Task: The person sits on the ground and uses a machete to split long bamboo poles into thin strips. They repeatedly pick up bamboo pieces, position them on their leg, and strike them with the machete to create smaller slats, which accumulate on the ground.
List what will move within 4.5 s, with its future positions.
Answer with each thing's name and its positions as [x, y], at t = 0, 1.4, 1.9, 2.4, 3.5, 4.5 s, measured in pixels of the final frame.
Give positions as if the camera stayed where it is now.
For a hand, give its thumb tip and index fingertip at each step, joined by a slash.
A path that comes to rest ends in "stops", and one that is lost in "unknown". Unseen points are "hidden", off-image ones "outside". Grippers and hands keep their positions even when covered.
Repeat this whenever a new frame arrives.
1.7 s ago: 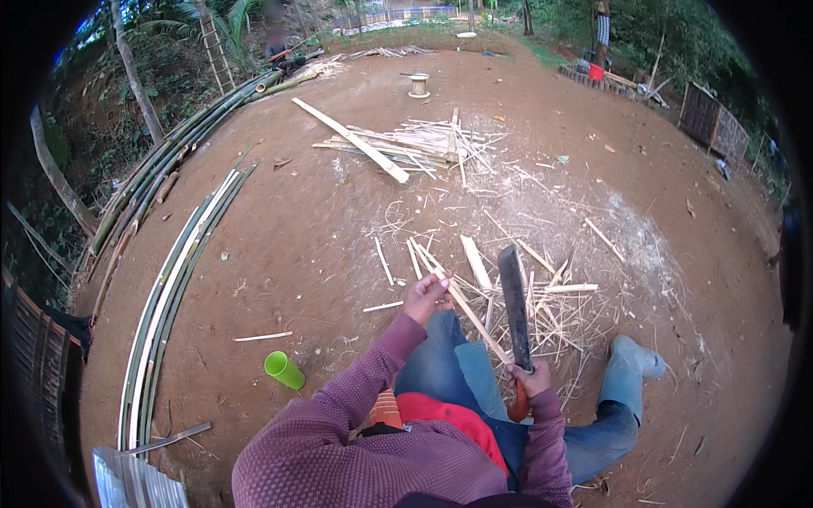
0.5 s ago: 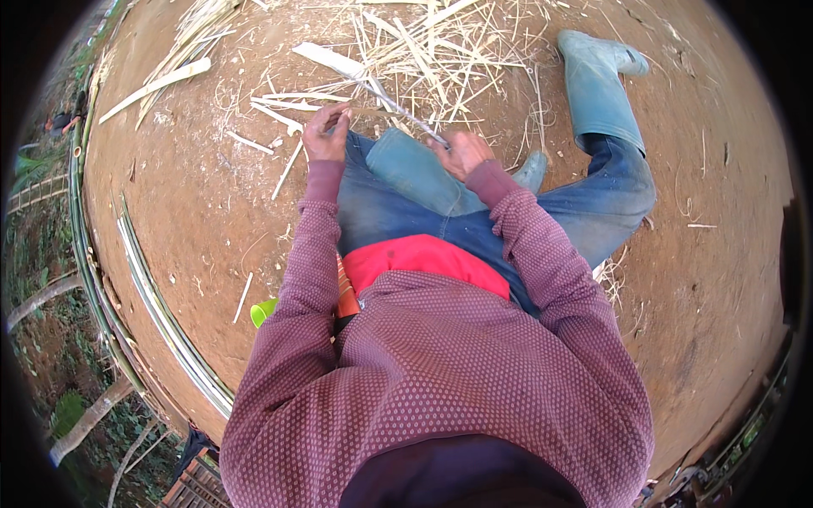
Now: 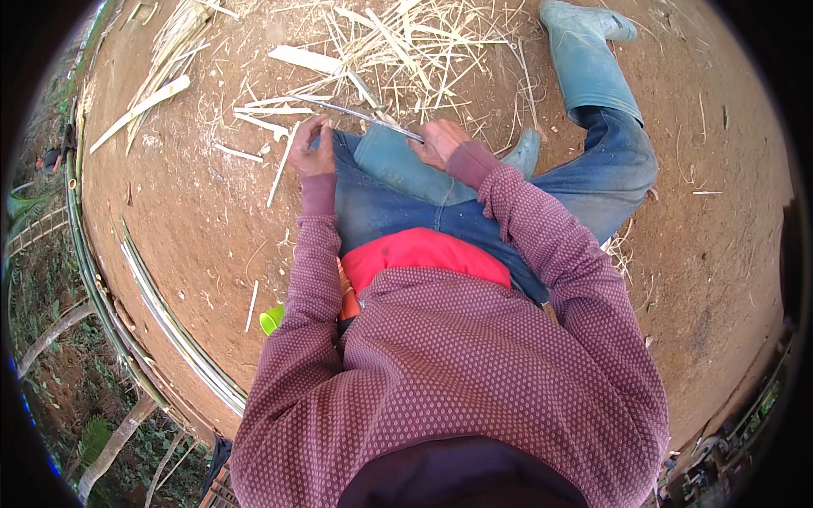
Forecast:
machete with orange handle: [379, 122] [423, 122] [426, 114] [425, 116] [444, 127] [396, 135]
short thin bamboo strip: hidden [335, 112] [329, 98] [328, 119] [316, 115] [375, 143]
left hand: [328, 125]/[323, 117] [317, 119]/[313, 116] [336, 105]/[331, 98] [321, 128]/[315, 122] [320, 154]/[329, 158] [374, 162]/[379, 170]
right hand: [414, 143]/[421, 142] [456, 145]/[464, 137] [460, 136]/[471, 132] [462, 139]/[474, 129] [462, 151]/[477, 138] [422, 151]/[445, 134]

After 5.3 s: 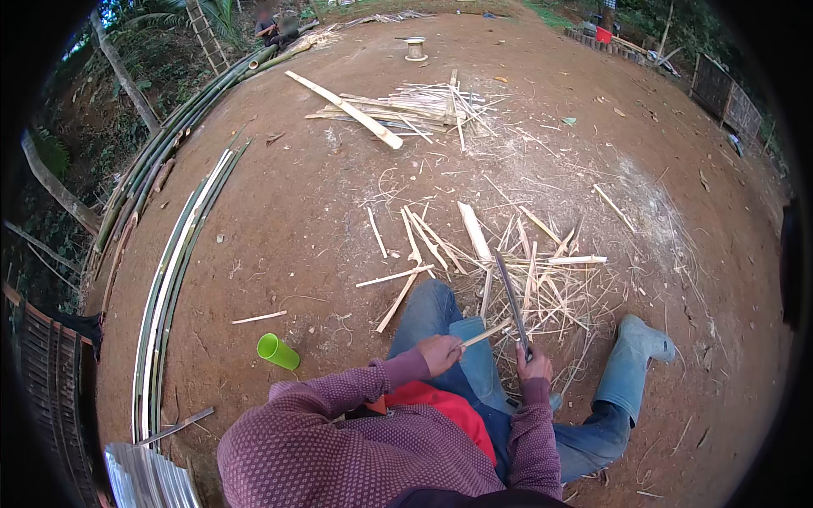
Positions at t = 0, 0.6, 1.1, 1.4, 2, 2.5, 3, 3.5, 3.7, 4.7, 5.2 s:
machete with orange handle: [516, 314] [557, 303] [533, 302] [504, 309] [471, 318] [497, 305] [531, 295] [530, 306] [542, 301] [534, 299] [680, 391]
short thin bamboo strip: [480, 337] [467, 284] [452, 248] [474, 269] [489, 300] [485, 308] [455, 287] [450, 303] [447, 307] [465, 344] [483, 311]
left hand: [461, 349]/[454, 356] [442, 310]/[447, 323] [441, 292]/[451, 297] [457, 305]/[464, 313] [463, 325]/[466, 335] [459, 331]/[463, 343] [459, 319]/[467, 321] [473, 329]/[473, 326] [473, 329]/[473, 325] [429, 352]/[426, 360] [455, 337]/[458, 348]
right hand: [520, 345]/[529, 350] [545, 339]/[544, 345] [508, 346]/[515, 352] [491, 351]/[501, 353] [490, 356]/[500, 347] [515, 348]/[523, 340] [514, 339]/[513, 343] [497, 346]/[496, 345] [498, 345]/[499, 343] [522, 346]/[523, 347] [673, 391]/[657, 376]

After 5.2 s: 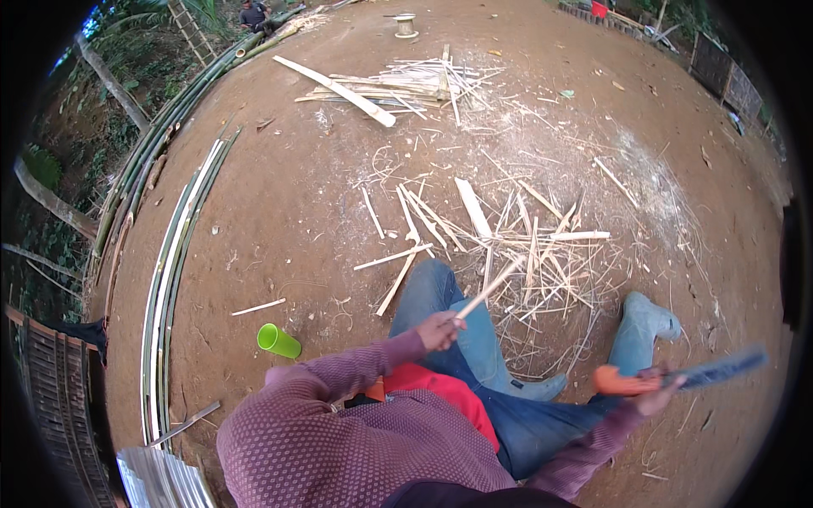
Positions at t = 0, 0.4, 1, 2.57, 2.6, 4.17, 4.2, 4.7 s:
machete with orange handle: [686, 377] [523, 297] [471, 305] [479, 301] [478, 300] [514, 288] [513, 288] [527, 293]
short thin bamboo strip: [486, 291] [485, 291] [495, 291] [499, 282] [499, 281] [461, 286] [461, 285] [459, 292]
left hand: [458, 318]/[461, 330] [470, 312]/[477, 319] [468, 323]/[470, 325] [469, 316]/[472, 323] [469, 317]/[472, 324] [479, 316]/[481, 308] [479, 317]/[482, 309] [478, 323]/[483, 317]
right hand: [679, 377]/[663, 361] [531, 348]/[539, 339] [507, 339]/[517, 332] [513, 339]/[520, 326] [512, 339]/[519, 327] [495, 340]/[495, 339] [495, 340]/[495, 339] [501, 344]/[501, 342]

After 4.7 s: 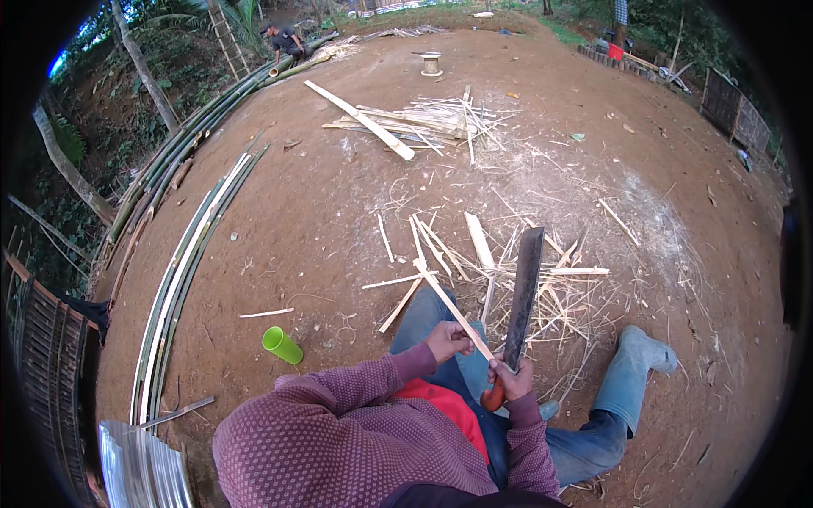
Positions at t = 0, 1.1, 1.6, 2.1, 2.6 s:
machete with orange handle: [520, 315] [535, 311] [517, 301] [491, 307] [466, 322]
short thin bamboo strip: [455, 311] [482, 335] [447, 276] [462, 307] [449, 329]
left hand: [472, 341]/[476, 337] [470, 322]/[475, 304] [417, 302]/[415, 315] [438, 325]/[436, 335] [432, 339]/[437, 342]
right hand: [493, 362]/[492, 361] [507, 363]/[507, 362] [514, 345]/[527, 347] [489, 342]/[508, 348] [482, 352]/[503, 346]

